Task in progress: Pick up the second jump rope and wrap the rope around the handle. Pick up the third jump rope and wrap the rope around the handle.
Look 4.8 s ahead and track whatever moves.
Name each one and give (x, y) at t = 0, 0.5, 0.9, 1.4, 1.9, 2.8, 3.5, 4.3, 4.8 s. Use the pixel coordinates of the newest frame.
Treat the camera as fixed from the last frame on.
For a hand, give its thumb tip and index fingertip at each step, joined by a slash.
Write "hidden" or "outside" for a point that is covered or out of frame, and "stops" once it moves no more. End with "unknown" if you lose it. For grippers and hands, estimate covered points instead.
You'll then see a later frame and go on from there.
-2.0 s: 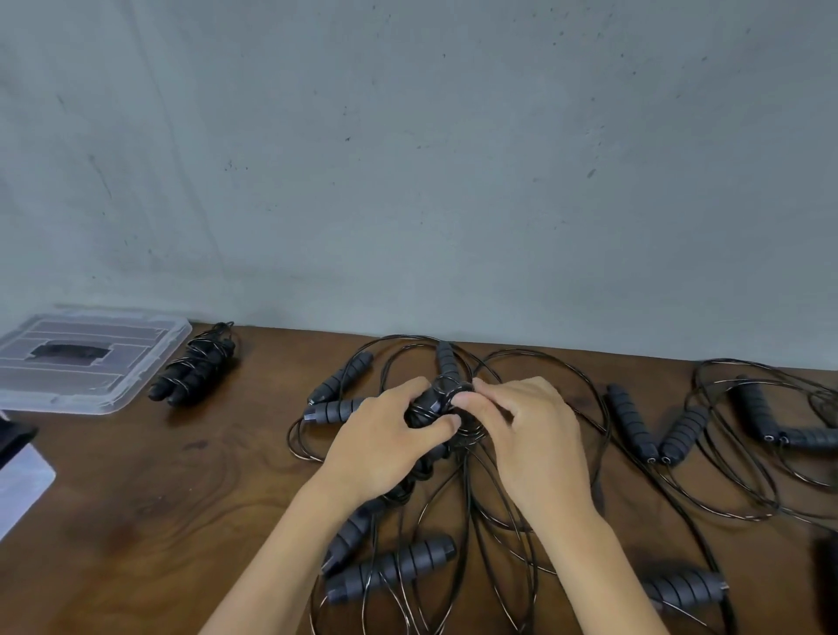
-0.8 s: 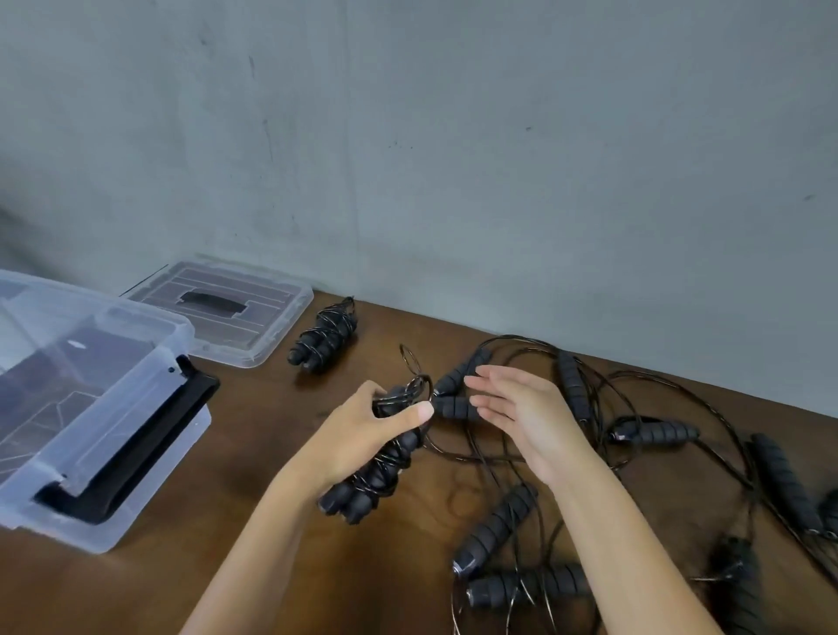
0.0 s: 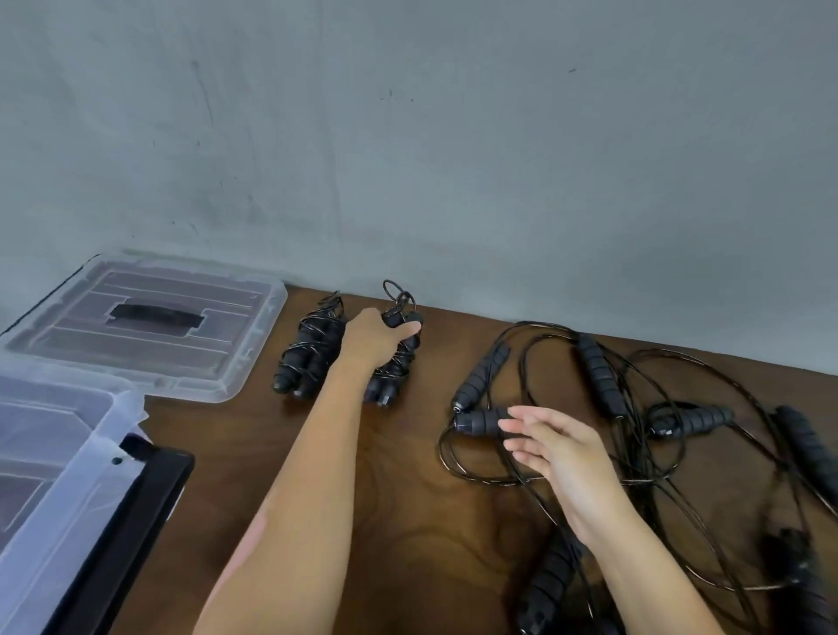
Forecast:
black jump rope with foam handles: (479, 399) (479, 399) (487, 412) (485, 401) (474, 389) (642, 394) (741, 392) (767, 396) (743, 389)
left hand: (419, 321)/(389, 333) (413, 324)/(373, 319) (492, 440)/(485, 406) (489, 439)/(480, 409) (476, 423)/(461, 400) (655, 432)/(621, 381) (827, 469)/(769, 368) outside outside
right hand: (529, 421)/(511, 413) (515, 409)/(496, 403) (516, 410)/(497, 395) (521, 405)/(488, 392) (543, 389)/(529, 367) (649, 408)/(636, 384) (802, 402)/(761, 381) outside/(799, 417) (828, 409)/(764, 412)

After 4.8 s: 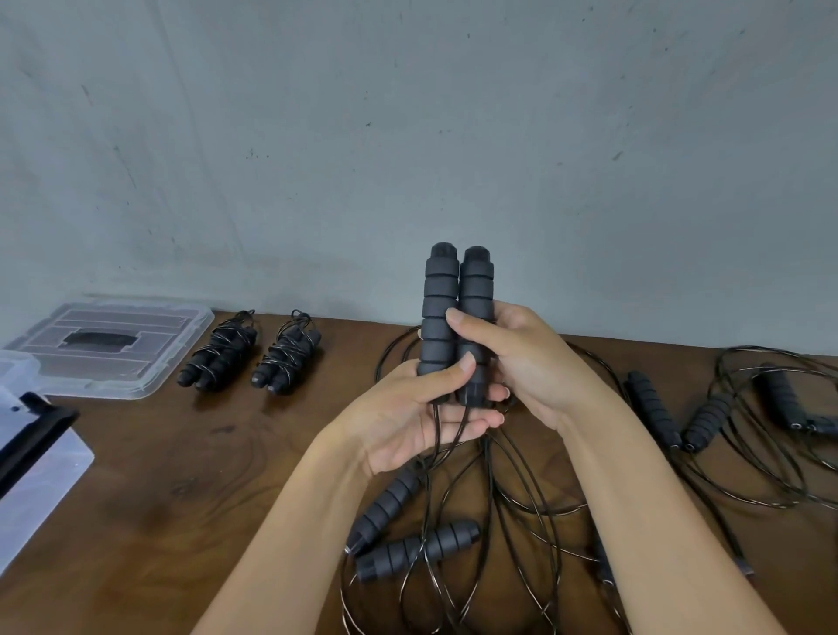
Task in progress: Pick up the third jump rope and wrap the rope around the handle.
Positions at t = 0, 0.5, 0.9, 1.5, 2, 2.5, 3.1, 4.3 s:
black jump rope with foam handles: (457, 321) (382, 267) (318, 255) (432, 325) (531, 408) (514, 375) (396, 345) (427, 370)
left hand: (478, 361)/(499, 374) (417, 291)/(440, 305) (357, 280)/(379, 294) (442, 335)/(465, 364) (528, 432)/(524, 469) (515, 443)/(512, 447) (429, 364)/(430, 367) (427, 354)/(428, 418)
right hand: (447, 309)/(435, 324) (411, 399)/(396, 404) (447, 386)/(467, 411) (441, 319)/(453, 309) (436, 380)/(441, 334) (499, 328)/(488, 337) (466, 411)/(466, 431) (424, 353)/(430, 330)

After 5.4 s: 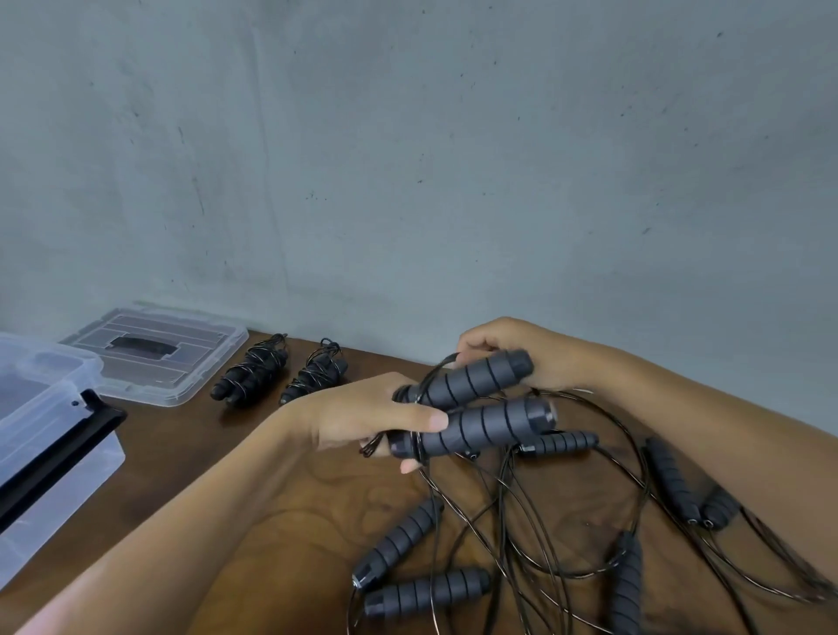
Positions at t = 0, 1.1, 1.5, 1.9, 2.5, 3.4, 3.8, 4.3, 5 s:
black jump rope with foam handles: (471, 406) (398, 326) (431, 327) (453, 332) (471, 341) (375, 297) (363, 295) (385, 310) (409, 366)
left hand: (457, 423)/(426, 454) (409, 327)/(406, 350) (443, 343)/(417, 369) (475, 351)/(413, 361) (458, 365)/(434, 374) (377, 298)/(388, 320) (371, 292)/(375, 322) (395, 327)/(361, 339) (393, 385)/(366, 385)
right hand: (471, 371)/(472, 383) (479, 323)/(496, 327) (467, 291)/(468, 295) (477, 292)/(477, 291) (455, 290)/(459, 290) (446, 309)/(444, 323) (436, 308)/(440, 325) (450, 295)/(422, 295) (435, 306)/(431, 306)

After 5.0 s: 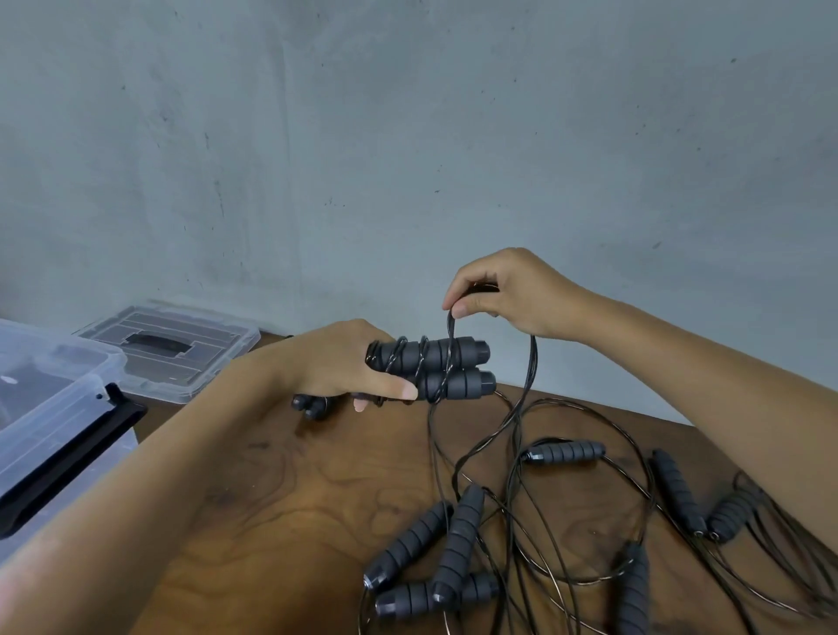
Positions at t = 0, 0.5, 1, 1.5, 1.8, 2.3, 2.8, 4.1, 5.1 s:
black jump rope with foam handles: (428, 369) (434, 336) (436, 324) (422, 379) (406, 415) (398, 414) (360, 363) (287, 295) (302, 315)
black jump rope with foam handles: (458, 543) (458, 543) (458, 543) (458, 543) (458, 543) (443, 456) (460, 417) stops
left hand: (412, 387)/(387, 386) (429, 355)/(411, 390) (431, 339)/(438, 319) (419, 391)/(424, 372) (402, 425)/(409, 405) (396, 419)/(397, 402) (359, 369)/(364, 358) (304, 299)/(305, 309) (260, 335)/(284, 311)
right hand: (454, 311)/(450, 311) (462, 313)/(453, 319) (466, 317)/(449, 330) (440, 364)/(440, 379) (490, 431)/(455, 416) (457, 475)/(444, 453) (465, 442)/(472, 436) (396, 250)/(417, 264) (375, 303)/(356, 323)

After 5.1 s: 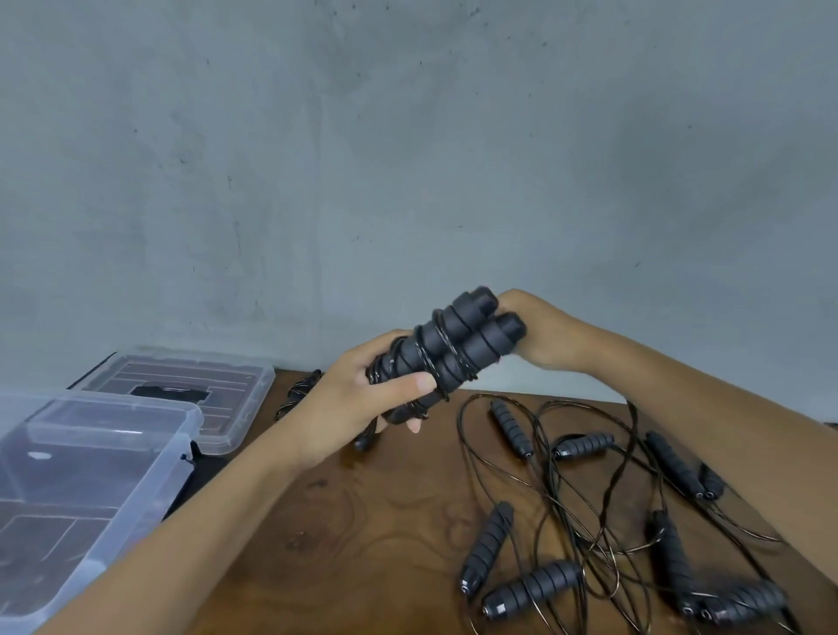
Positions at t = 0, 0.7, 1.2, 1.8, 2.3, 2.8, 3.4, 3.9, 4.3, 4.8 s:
black jump rope with foam handles: (443, 355) (404, 338) (440, 359) (424, 311) (394, 315) (424, 353) (458, 384) (436, 330) (370, 304) (371, 314)
left hand: (436, 377)/(440, 353) (408, 336)/(404, 363) (439, 375)/(424, 376) (421, 325)/(423, 338) (392, 318)/(393, 341) (430, 358)/(409, 384) (446, 421)/(431, 369) (431, 365)/(423, 316) (379, 322)/(373, 320) (379, 324)/(381, 331)
right hand: (482, 338)/(487, 357) (499, 302)/(500, 310) (473, 288)/(465, 296) (485, 279)/(486, 306) (520, 257)/(505, 252) (476, 261)/(437, 276) (422, 332)/(411, 324) (454, 349)/(460, 371) (445, 348)/(431, 355) (379, 378)/(381, 396)

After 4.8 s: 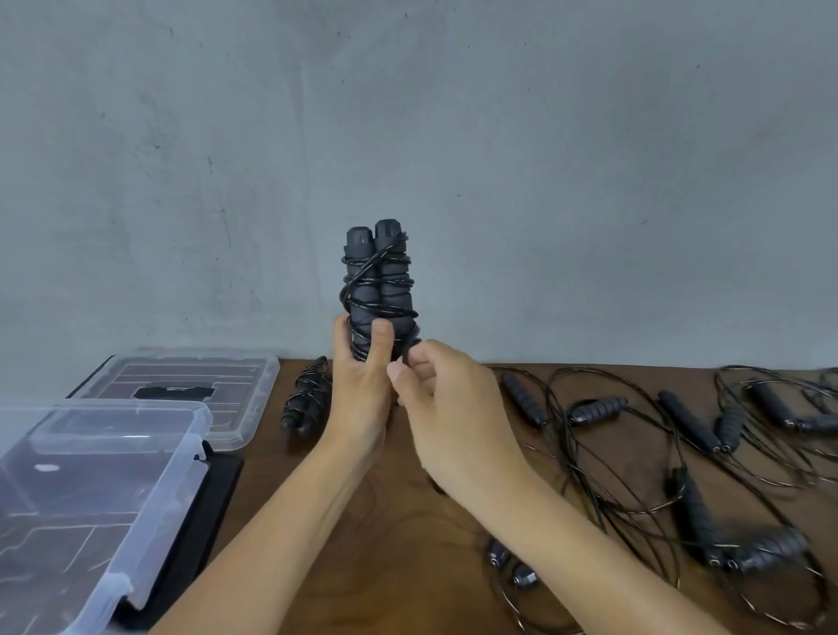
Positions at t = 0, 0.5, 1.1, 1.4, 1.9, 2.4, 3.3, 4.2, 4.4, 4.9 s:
black jump rope with foam handles: (378, 292) (412, 302) (424, 310) (448, 321) (512, 332) (575, 328) (639, 362) (645, 413) (641, 427) (642, 441)
left hand: (389, 303)/(390, 310) (427, 351)/(432, 325) (448, 354)/(459, 339) (486, 367)/(488, 353) (538, 369)/(544, 371) (611, 374)/(602, 364) (720, 393)/(644, 297) (692, 401)/(667, 397) (686, 400)/(657, 413) (663, 386)/(649, 414)
right hand: (394, 359)/(398, 378) (452, 358)/(435, 368) (459, 391)/(453, 388) (492, 403)/(490, 404) (589, 396)/(559, 383) (630, 377)/(604, 372) (689, 383)/(688, 370) (695, 410)/(683, 368) (691, 416)/(664, 380) (685, 403)/(662, 386)

